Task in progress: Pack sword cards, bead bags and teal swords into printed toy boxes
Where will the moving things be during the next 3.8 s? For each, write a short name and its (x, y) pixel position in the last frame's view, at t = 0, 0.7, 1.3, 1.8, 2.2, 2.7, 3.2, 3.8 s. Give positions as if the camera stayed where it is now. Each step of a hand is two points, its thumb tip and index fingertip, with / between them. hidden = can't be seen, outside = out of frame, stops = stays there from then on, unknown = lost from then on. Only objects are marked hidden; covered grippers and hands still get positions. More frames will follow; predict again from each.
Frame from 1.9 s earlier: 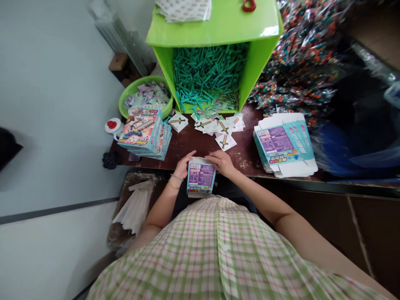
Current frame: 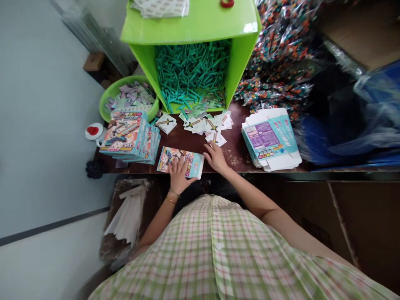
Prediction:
printed teal toy box: (181, 163) (178, 154) (179, 158) (183, 157) (173, 154) (178, 151) (182, 150) (187, 143)
white sword card: (216, 139) (223, 150) (212, 148) (201, 150) (201, 150) (201, 150) (227, 123) (232, 121)
white sword card: (212, 125) (212, 125) (212, 125) (212, 125) (211, 127) (181, 147) hidden hidden
left hand: (198, 177)/(189, 160) (169, 156)/(172, 155) (171, 156)/(173, 158) (177, 156)/(183, 155) (161, 157)/(167, 155) (171, 152)/(176, 151) (181, 157)/(184, 147) (213, 144)/(213, 146)
right hand: (202, 155)/(201, 147) (229, 148)/(230, 153) (220, 147)/(218, 151) (192, 161)/(187, 159) (207, 137)/(206, 139) (187, 147)/(181, 147) (217, 134)/(215, 128) (252, 100)/(248, 98)

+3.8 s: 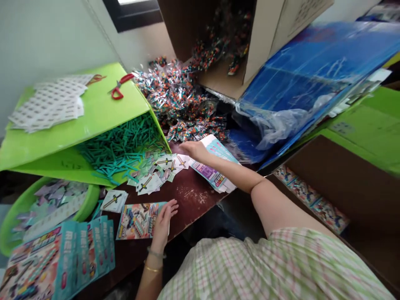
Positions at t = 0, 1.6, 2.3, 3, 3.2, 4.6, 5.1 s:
printed teal toy box: (143, 220) (139, 226) (139, 226) (139, 226) (139, 226) (177, 253) (157, 215)
clear bag of colorful beads: hidden (173, 213) (137, 243) (152, 230) (164, 221) (182, 220) hidden
teal plastic sword: hidden hidden hidden (143, 225) (159, 213) (182, 225) hidden
left hand: (170, 205)/(174, 201) (160, 206)/(165, 205) (139, 240)/(135, 234) (146, 223)/(146, 219) (161, 214)/(163, 211) (169, 206)/(169, 210) (121, 215)/(131, 211)
right hand: (185, 144)/(182, 143) (187, 194)/(181, 179) (127, 181)/(131, 179) (156, 231)/(153, 212) (168, 225)/(163, 213) (163, 222)/(162, 213) (158, 211)/(149, 197)

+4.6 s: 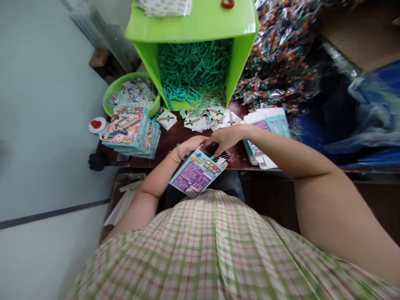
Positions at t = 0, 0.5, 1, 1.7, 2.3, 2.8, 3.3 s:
printed teal toy box: (197, 173) (197, 141) (198, 143) (198, 146) (196, 146) (211, 146) (206, 147)
left hand: (211, 139)/(209, 142) (181, 119)/(184, 124) (185, 133)/(185, 132) (193, 140)/(193, 134) (188, 148)/(192, 142) (206, 161)/(200, 149) (204, 166)/(209, 165)
right hand: (203, 145)/(203, 141) (205, 135)/(202, 121) (216, 128)/(205, 121) (200, 136)/(195, 135) (200, 147)/(194, 140) (202, 156)/(210, 137) (198, 162)/(202, 147)

